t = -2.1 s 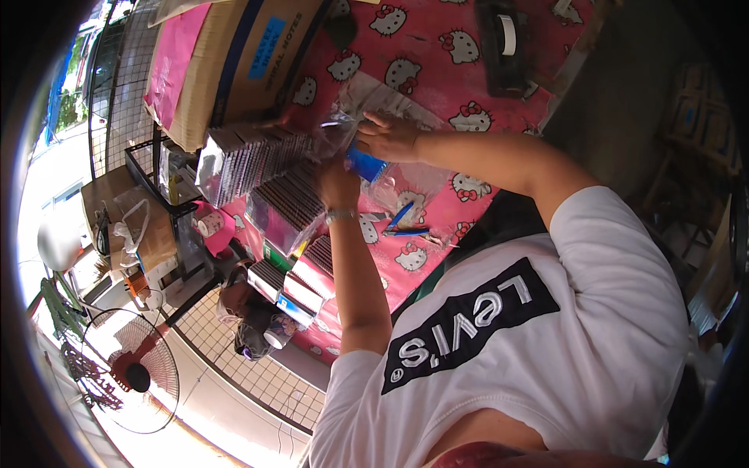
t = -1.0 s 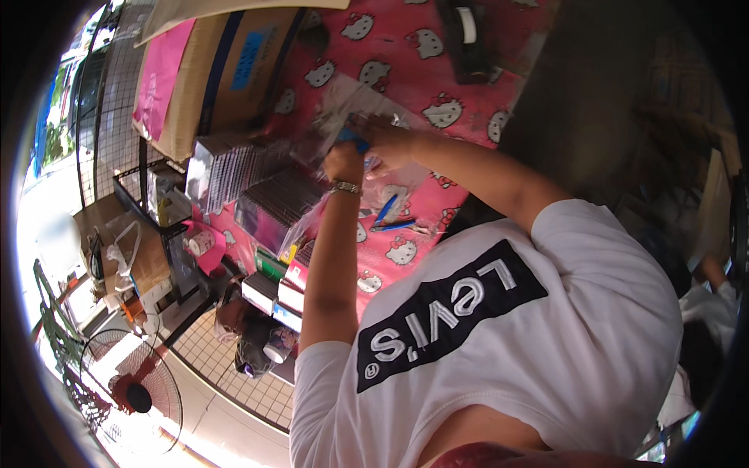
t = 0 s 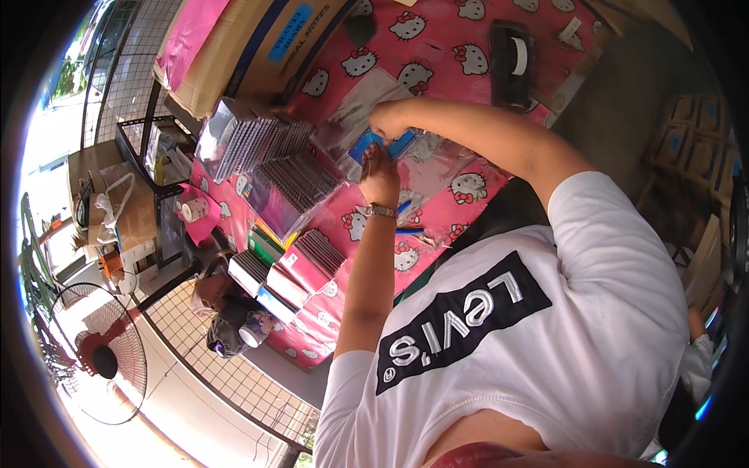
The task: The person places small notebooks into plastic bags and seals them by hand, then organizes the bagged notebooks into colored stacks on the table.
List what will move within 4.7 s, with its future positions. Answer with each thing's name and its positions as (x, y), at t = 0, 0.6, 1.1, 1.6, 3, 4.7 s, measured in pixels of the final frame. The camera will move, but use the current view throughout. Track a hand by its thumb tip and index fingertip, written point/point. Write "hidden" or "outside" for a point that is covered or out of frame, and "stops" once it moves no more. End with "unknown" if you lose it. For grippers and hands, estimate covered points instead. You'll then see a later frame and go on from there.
blue-topped bundle of small notebooks: (382, 144) (390, 140) (402, 153) (401, 155) (385, 152) (401, 162)
clear plastic bag: (377, 145) (387, 142) (391, 134) (384, 135) (394, 137) (382, 146)
left hand: (394, 161)/(382, 146) (363, 129)/(359, 133) (360, 153)/(369, 138) (372, 151)/(377, 135) (393, 153)/(379, 140) (405, 181)/(385, 152)
right hand: (386, 147)/(391, 135) (387, 159)/(392, 167) (427, 139)/(416, 125) (408, 146)/(395, 132) (505, 89)/(505, 94) (429, 180)/(412, 129)

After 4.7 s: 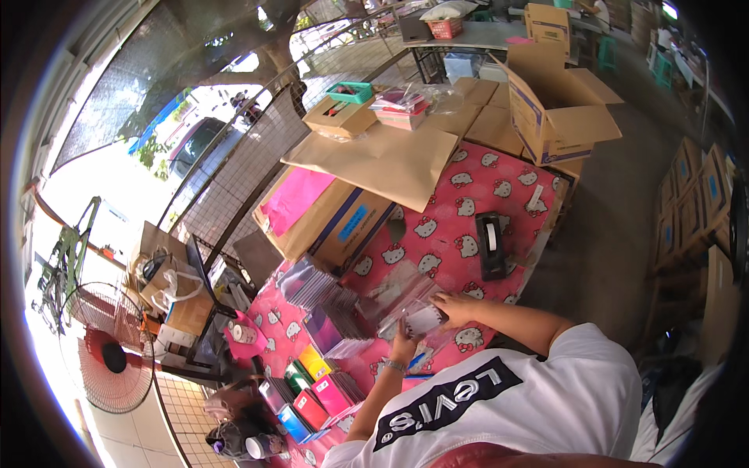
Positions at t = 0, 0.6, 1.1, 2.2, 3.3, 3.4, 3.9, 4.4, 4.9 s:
blue-topped bundle of small notebooks: (423, 319) (421, 320) (420, 323) (428, 319) (442, 308) (429, 324) hidden hidden hidden
clear plastic bag: (410, 308) (415, 302) (411, 305) (427, 301) (425, 293) (409, 312) hidden hidden hidden
stack of large purple notebooks: (338, 328) (338, 328) (338, 328) (338, 328) (338, 328) (338, 328) (350, 323) (321, 313) (317, 317)
left hand: (425, 333)/(412, 313) (399, 323)/(397, 323) (412, 325)/(410, 318) (422, 325)/(416, 322) (423, 324)/(420, 309) (424, 325)/(420, 306) (342, 328)/(328, 316) (310, 308)/(308, 301) (282, 337)/(298, 331)
right hand: (442, 332)/(431, 296) (423, 307)/(423, 303) (427, 319)/(421, 313) (469, 270)/(472, 270) (426, 316)/(432, 311) (435, 312)/(436, 307) (361, 310)/(358, 289) (316, 296)/(327, 287) (333, 283)/(340, 266)

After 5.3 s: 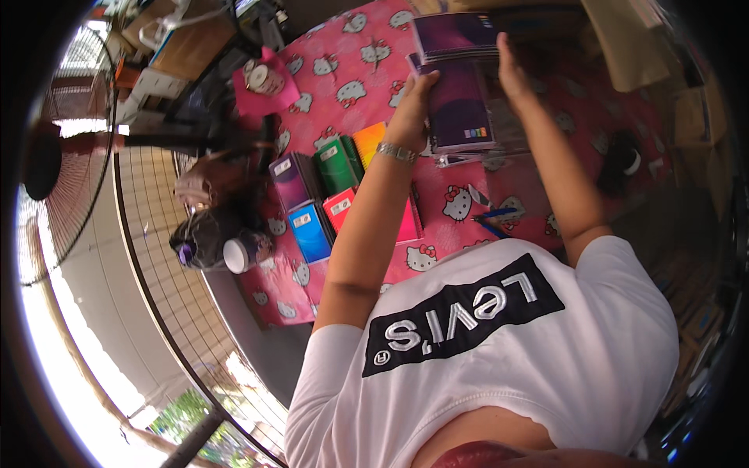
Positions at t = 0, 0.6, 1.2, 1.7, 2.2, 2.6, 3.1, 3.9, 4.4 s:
small green notebook: (336, 161) (339, 159) (339, 161) (295, 142) (286, 169) (284, 181) (271, 174) (344, 226) (366, 259)
small purple notebook: (290, 181) (297, 172) (296, 176) (294, 197) (297, 194) (298, 160) (290, 190) (378, 253) (392, 280)
small yellow notebook: (370, 142) (370, 142) (370, 142) (370, 142) (370, 142) (370, 142) (378, 150) (337, 256) (358, 289)
small pink notebook: (407, 220) (407, 220) (407, 220) (407, 220) (407, 220) (407, 220) (407, 220) (394, 209) (356, 217)
left hand: (435, 70)/(448, 74) (293, 184)/(284, 178) (297, 188)/(285, 179) (260, 192)/(272, 186) (295, 191)/(279, 174) (278, 196)/(276, 187) (263, 179)/(265, 178) (330, 253)/(336, 239) (356, 286)/(353, 276)
right hand: (508, 35)/(503, 33) (342, 152)/(357, 134) (345, 150)/(350, 134) (274, 178)/(273, 173) (294, 176)/(306, 161) (285, 179)/(286, 171) (379, 133)/(382, 113) (384, 184)/(398, 154) (354, 198)/(358, 168)

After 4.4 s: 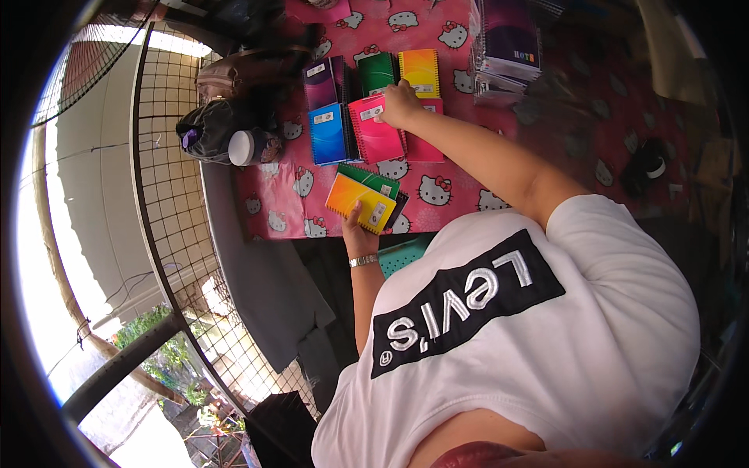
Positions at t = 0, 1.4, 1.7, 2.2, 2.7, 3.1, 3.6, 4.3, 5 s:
blue-topped bundle of small notebooks: hidden (544, 155) (558, 153) (553, 154) (565, 139) (552, 116) stops
clear plastic bag: hidden hidden hidden hidden hidden hidden (536, 154) (525, 141) (551, 136)
left hand: (359, 203)/(357, 194) (533, 173)/(530, 148) (551, 174)/(548, 136) (548, 170)/(545, 135) (541, 156)/(543, 124) (526, 115)/(524, 105) (505, 163)/(505, 149) (493, 174)/(494, 165) (521, 133)/(522, 129)
right hand: (379, 114)/(390, 86) (543, 178)/(549, 141) (552, 173)/(568, 139) (547, 164)/(556, 140) (576, 152)/(577, 130) (565, 122)/(561, 128) (534, 176)/(536, 171) (531, 156)/(532, 153) (570, 156)/(566, 139)

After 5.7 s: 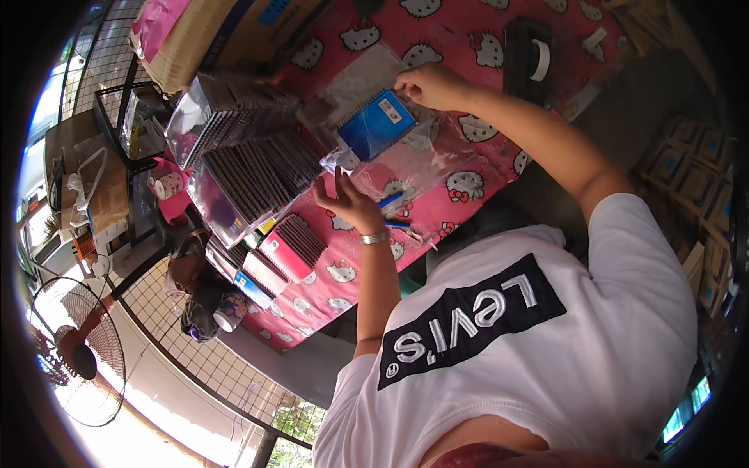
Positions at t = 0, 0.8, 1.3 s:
clear plastic bag: (369, 129) (331, 114) (355, 109)
left hand: (347, 179)/(332, 175) (390, 148)/(372, 127) (367, 138)/(355, 123)
right hand: (412, 95)/(402, 89) (356, 92)/(350, 90) (380, 134)/(371, 125)

